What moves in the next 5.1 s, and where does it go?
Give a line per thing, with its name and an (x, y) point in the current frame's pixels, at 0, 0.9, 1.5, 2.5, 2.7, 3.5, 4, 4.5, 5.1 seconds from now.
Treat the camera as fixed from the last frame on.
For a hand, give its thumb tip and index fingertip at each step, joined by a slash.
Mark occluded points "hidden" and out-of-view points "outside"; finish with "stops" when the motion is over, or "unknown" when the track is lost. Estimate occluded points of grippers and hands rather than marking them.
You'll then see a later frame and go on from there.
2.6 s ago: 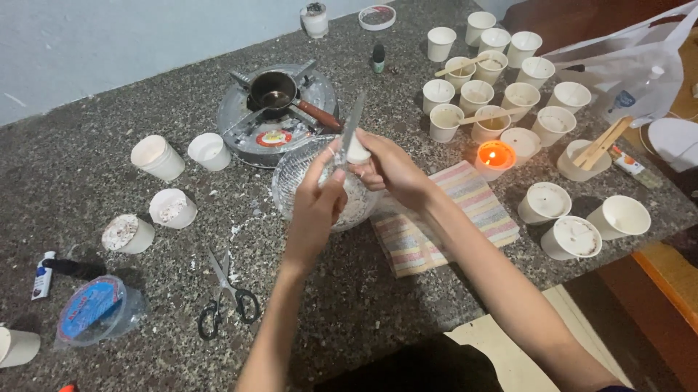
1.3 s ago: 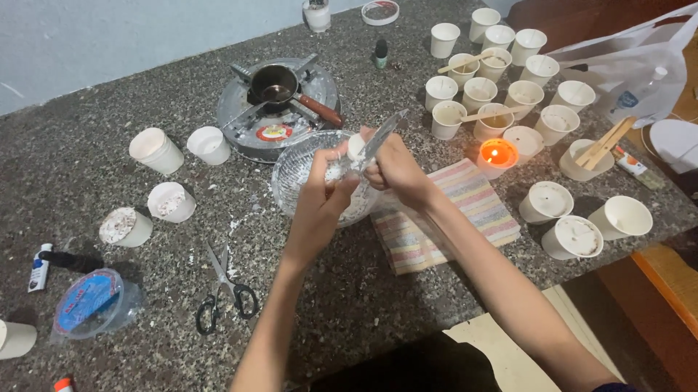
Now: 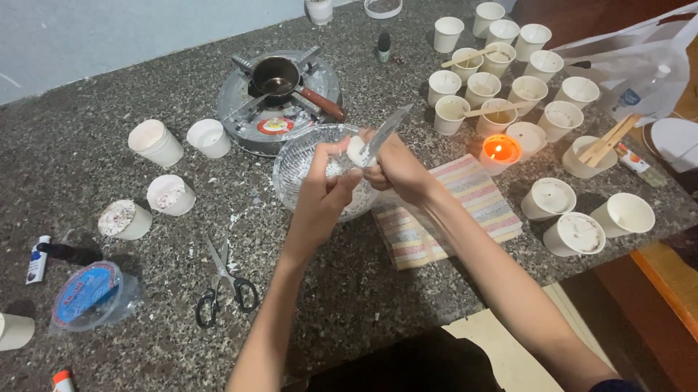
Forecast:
knife with yellow handle: (366, 152) (369, 156) (361, 150) (367, 149) (365, 146) (323, 180) (326, 169) (373, 159) (373, 156)
white wax piece: (357, 150) (362, 142) (361, 157) (360, 153) (359, 156) (354, 146) (364, 138) (369, 140) (363, 145)
left hand: (360, 168)/(356, 152) (362, 172)/(355, 133) (354, 165)/(350, 153) (357, 167)/(355, 146) (355, 165)/(353, 149) (330, 165)/(336, 174) (311, 148)/(352, 157) (368, 174)/(348, 133) (365, 170)/(355, 144)
right hand: (352, 126)/(368, 165) (359, 127)/(368, 159) (345, 148)/(372, 171) (348, 132)/(372, 167) (346, 139)/(368, 171) (344, 156)/(357, 134) (359, 126)/(347, 136) (360, 115)/(368, 148) (347, 128)/(362, 153)

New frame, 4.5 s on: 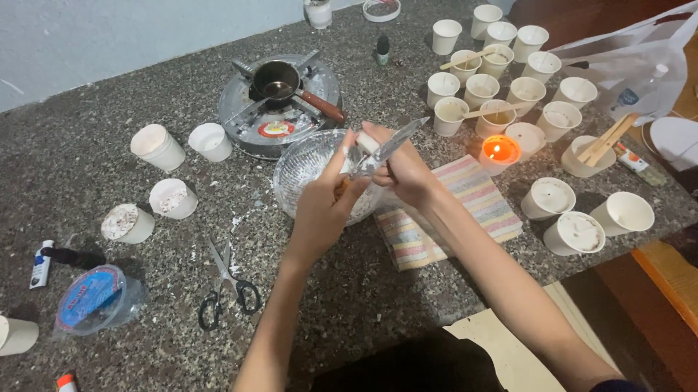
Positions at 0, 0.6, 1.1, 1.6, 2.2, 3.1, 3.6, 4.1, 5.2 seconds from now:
knife with yellow handle: (372, 161) (372, 158) (352, 147) (367, 157) (368, 158) (368, 153) (373, 158) (369, 152) (350, 148)
white wax piece: (368, 143) (362, 148) (360, 159) (360, 150) (360, 146) (358, 150) (362, 147) (357, 153) (359, 163)
left hand: (367, 176)/(348, 135) (365, 172)/(354, 146) (349, 161)/(353, 151) (363, 171)/(353, 142) (365, 170)/(355, 140) (362, 169)/(359, 150) (369, 171)/(359, 141) (363, 169)/(355, 153) (351, 163)/(348, 157)
right hand: (359, 118)/(367, 150) (347, 131)/(361, 155) (354, 142)/(356, 162) (360, 127)/(360, 161) (362, 119)/(355, 156) (370, 131)/(359, 159) (370, 112)/(356, 159) (360, 124)/(353, 162) (352, 141)/(355, 177)

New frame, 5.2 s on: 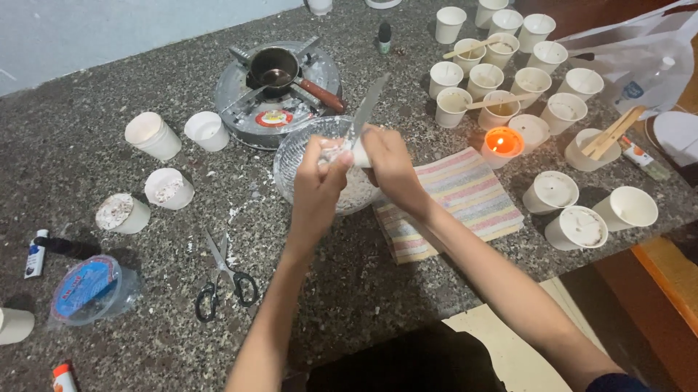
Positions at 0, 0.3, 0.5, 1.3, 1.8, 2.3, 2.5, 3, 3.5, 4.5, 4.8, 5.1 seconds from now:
knife with yellow handle: (351, 138) (372, 150) (369, 145) (327, 161) (332, 155) (329, 120) (340, 124) (362, 139) (350, 129) (369, 141) (363, 141) (350, 132)
white wax piece: (360, 154) (363, 135) (360, 136) (358, 140) (357, 149) (348, 129) (356, 126) (360, 125) (361, 139) (364, 127) (357, 132) (357, 144)
left hand: (352, 154)/(349, 147) (367, 162)/(359, 133) (364, 160)/(360, 133) (342, 159)/(346, 157) (348, 171)/(327, 143) (328, 137)/(307, 111) (335, 146)/(314, 107) (361, 156)/(353, 114) (346, 150)/(345, 132) (361, 158)/(356, 116) (359, 154)/(358, 128) (344, 149)/(345, 138)
right hand: (354, 131)/(356, 167) (380, 105)/(368, 147) (375, 111)/(368, 153) (345, 134)/(353, 135) (347, 150)/(361, 163) (334, 107)/(337, 136) (344, 109)/(345, 130) (353, 104)/(357, 135) (346, 114)/(354, 144) (354, 111)/(368, 133) (350, 114)/(357, 139) (349, 133)/(350, 151)

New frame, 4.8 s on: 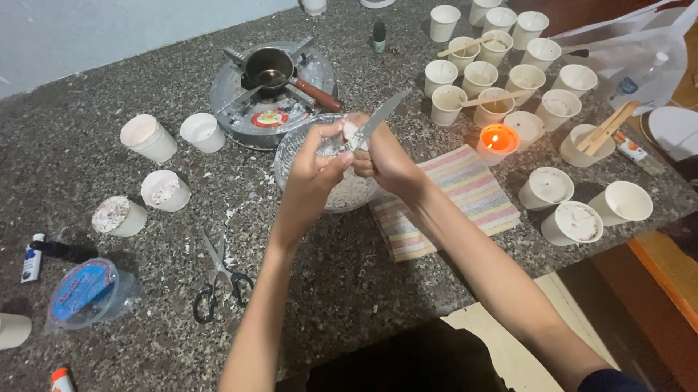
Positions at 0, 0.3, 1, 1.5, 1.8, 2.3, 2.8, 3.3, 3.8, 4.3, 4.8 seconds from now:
knife with yellow handle: (357, 140) (343, 131) (365, 143) (359, 141) (353, 135) (367, 144) (368, 144) (362, 134) (357, 128) (368, 139) (348, 130)
white wax piece: (351, 132) (351, 143) (357, 128) (351, 133) (352, 142) (359, 129) (356, 132) (352, 125) (351, 123) (364, 121) (355, 143)
left hand: (353, 153)/(351, 127) (338, 148)/(339, 138) (360, 159)/(355, 118) (352, 154)/(349, 131) (353, 149)/(351, 135) (360, 163)/(351, 116) (365, 158)/(354, 118) (355, 160)/(343, 122) (352, 148)/(350, 125) (365, 153)/(355, 115) (344, 147)/(345, 122)
right hand: (343, 114)/(351, 138) (343, 133)/(344, 150) (351, 112)/(355, 137) (342, 116)/(348, 140) (338, 123)/(347, 148) (352, 111)/(359, 137) (348, 113)/(353, 138) (356, 101)/(349, 140) (365, 101)/(350, 120) (368, 99)/(360, 125) (344, 116)/(352, 153)

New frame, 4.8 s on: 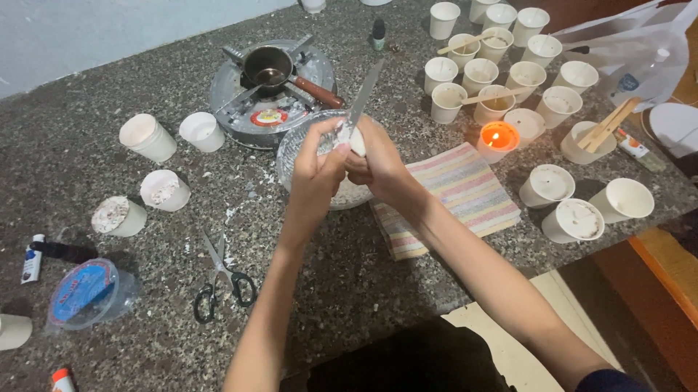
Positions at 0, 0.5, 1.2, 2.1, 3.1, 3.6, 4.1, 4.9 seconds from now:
knife with yellow handle: (348, 127) (367, 137) (369, 133) (367, 140) (370, 145) (345, 127) (373, 140) (373, 143)
white wax piece: (356, 140) (360, 123) (362, 122) (358, 127) (361, 128) (356, 139) (370, 122) (366, 128)
left hand: (344, 145)/(345, 120) (363, 151)/(352, 111) (363, 152)/(353, 109) (360, 153)/(354, 115) (371, 156)/(353, 104) (344, 147)/(348, 132) (371, 159)/(363, 115) (369, 157)/(363, 122)
right hand: (344, 114)/(352, 150) (359, 108)/(351, 140) (368, 100)/(357, 135) (353, 106)/(350, 132) (377, 97)/(354, 122) (362, 109)/(349, 130) (376, 91)/(358, 124) (376, 99)/(370, 124)

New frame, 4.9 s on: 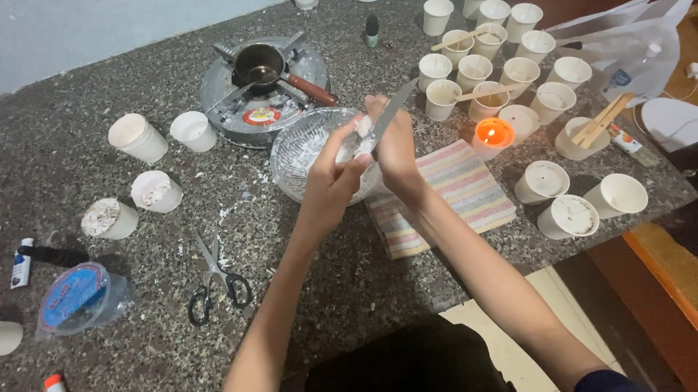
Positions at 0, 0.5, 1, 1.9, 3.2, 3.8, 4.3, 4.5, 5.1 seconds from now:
knife with yellow handle: (371, 139) (372, 138) (369, 134) (371, 137) (365, 131) (361, 126) (343, 126) (372, 135) (357, 130)
white wax piece: (363, 125) (362, 129) (360, 129) (361, 128) (353, 135) (351, 139) (351, 141) (362, 126) (355, 143)
left hand: (366, 154)/(360, 119) (366, 152)/(365, 129) (368, 153)/(363, 131) (366, 152)/(361, 128) (358, 146)/(351, 136) (358, 148)/(356, 139) (343, 143)/(347, 139) (367, 152)/(363, 120) (357, 147)/(353, 138)
right hand: (372, 96)/(367, 121) (372, 97)/(364, 121) (367, 102)/(358, 124) (372, 101)/(360, 121) (358, 108)/(351, 133) (360, 112)/(348, 130) (356, 115)/(347, 139) (372, 99)/(363, 119) (345, 118)/(348, 141)

